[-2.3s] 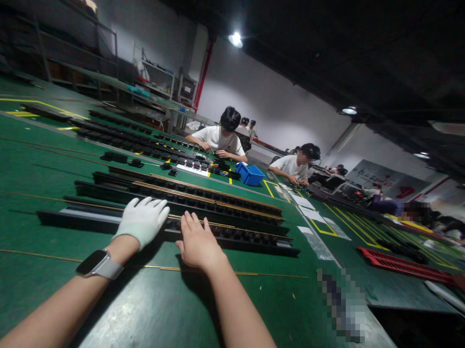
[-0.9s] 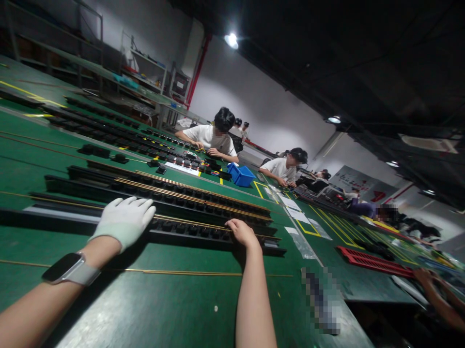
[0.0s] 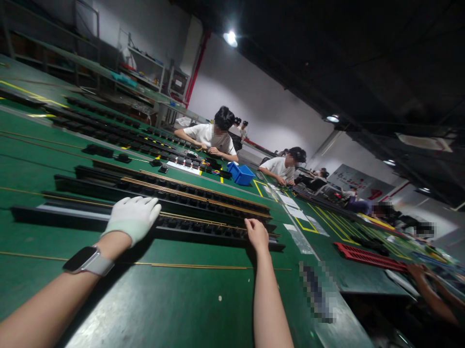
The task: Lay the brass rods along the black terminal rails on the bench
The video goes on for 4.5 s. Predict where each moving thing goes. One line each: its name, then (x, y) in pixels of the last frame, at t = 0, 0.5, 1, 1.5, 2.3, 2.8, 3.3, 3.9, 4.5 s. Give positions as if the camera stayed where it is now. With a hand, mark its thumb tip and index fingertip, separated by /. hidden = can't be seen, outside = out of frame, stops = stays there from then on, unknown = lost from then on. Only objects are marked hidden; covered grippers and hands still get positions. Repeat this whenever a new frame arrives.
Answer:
left hand: (158, 208)/(158, 202) (158, 208)/(158, 201) (158, 207)/(157, 201) (157, 207)/(158, 203) (157, 207)/(157, 206) (176, 214)/(180, 202) (183, 226)/(188, 211) (165, 209)/(163, 195) (164, 210)/(163, 198)
right hand: (246, 219)/(243, 223) (258, 222)/(253, 226) (261, 221)/(256, 221) (233, 221)/(233, 216) (216, 217)/(214, 210) (216, 218)/(212, 214) (215, 218)/(212, 213) (207, 222)/(203, 214) (189, 266)/(191, 266)

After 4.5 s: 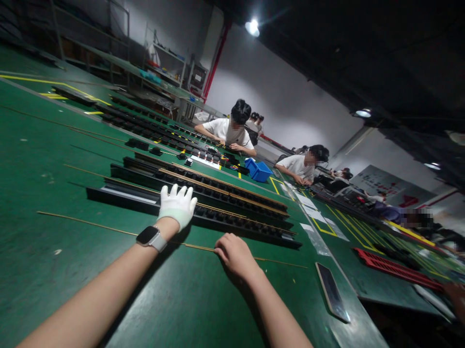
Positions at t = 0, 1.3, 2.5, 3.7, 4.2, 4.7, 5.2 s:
long thin brass rod: (193, 203) (193, 202) (196, 202) (196, 203) (196, 202) (212, 207) (216, 208)
left hand: (195, 199)/(193, 189) (211, 212)/(216, 203) (209, 212)/(215, 203) (210, 212)/(215, 204) (210, 212)/(215, 204) (259, 233)/(261, 217) (257, 238)/(258, 217)
right hand: (216, 250)/(217, 250) (274, 222)/(264, 214) (258, 222)/(255, 207) (254, 226)/(258, 211) (256, 227)/(258, 214) (259, 227)/(258, 214) (280, 222)/(282, 213)

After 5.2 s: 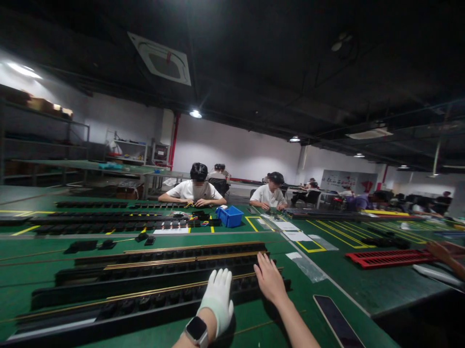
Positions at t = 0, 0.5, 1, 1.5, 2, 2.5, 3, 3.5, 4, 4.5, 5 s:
left hand: (235, 302)/(232, 273) (235, 303)/(232, 274) (235, 305)/(232, 275) (237, 303)/(233, 276) (245, 310)/(240, 278) (244, 306)/(234, 276) (244, 308)/(235, 278) (243, 311)/(237, 281) stops
right hand: (255, 267)/(256, 255) (256, 271)/(255, 262) (248, 276)/(245, 267) (245, 277)/(239, 272) (246, 277)/(239, 271) (247, 277)/(240, 271) (247, 277)/(240, 271) (241, 282)/(236, 269) (244, 281)/(240, 268) (251, 278)/(245, 267) (257, 277)/(251, 268)

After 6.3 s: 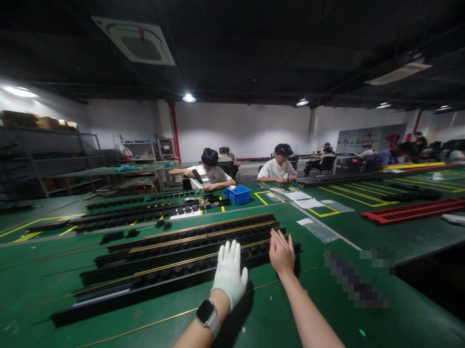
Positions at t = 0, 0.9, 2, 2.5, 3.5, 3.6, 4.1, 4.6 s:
long thin brass rod: (195, 258) (178, 264) (172, 267) (166, 267) (159, 269) stops
long thin brass rod: (185, 313) (185, 313) (185, 313) (185, 313) (175, 313) (177, 308) (179, 279) (173, 275)
left hand: (244, 269)/(238, 245) (207, 274)/(203, 254) (154, 265)/(158, 257) (162, 256)/(166, 245) (196, 313)/(200, 305) (195, 310)/(200, 306) (197, 273)/(201, 276) (190, 268)/(197, 263)
right hand: (273, 240)/(269, 232) (219, 273)/(210, 252) (221, 272)/(208, 253) (218, 272)/(205, 254) (224, 296)/(216, 299) (224, 293)/(216, 296) (229, 271)/(215, 265) (223, 261)/(213, 257)

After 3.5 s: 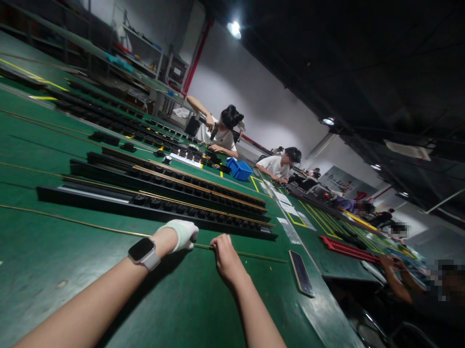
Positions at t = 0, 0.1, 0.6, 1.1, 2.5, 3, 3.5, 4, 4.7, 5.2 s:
long thin brass rod: (156, 238) (160, 235) (170, 213) (164, 207) (162, 206) (163, 204) (169, 204) stops
left hand: (189, 248)/(192, 244) (189, 246)/(193, 245) (202, 220)/(203, 223) (196, 212)/(202, 212) (198, 213)/(201, 211) (197, 209)/(197, 199) (197, 209)/(199, 206) stops
right hand: (218, 247)/(211, 246) (220, 245)/(212, 244) (228, 231)/(219, 221) (223, 220)/(216, 213) stops

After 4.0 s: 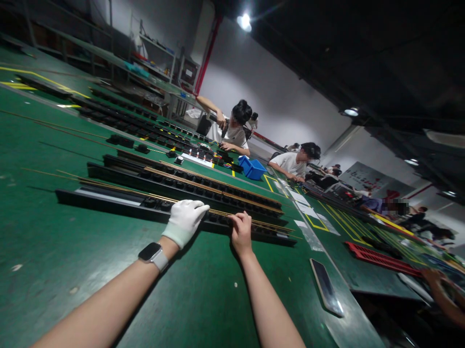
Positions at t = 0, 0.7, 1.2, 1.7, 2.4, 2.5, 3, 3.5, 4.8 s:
left hand: (204, 212)/(209, 209) (206, 212)/(210, 208) (204, 212)/(209, 209) (212, 221)/(217, 208) stops
right hand: (236, 223)/(227, 216) (237, 223)/(228, 217) (236, 223)/(228, 216) (231, 225)/(227, 210) (237, 228)/(236, 207) (237, 228)/(235, 209) (247, 225)/(246, 208) (257, 222)/(257, 210) (270, 222)/(273, 210)

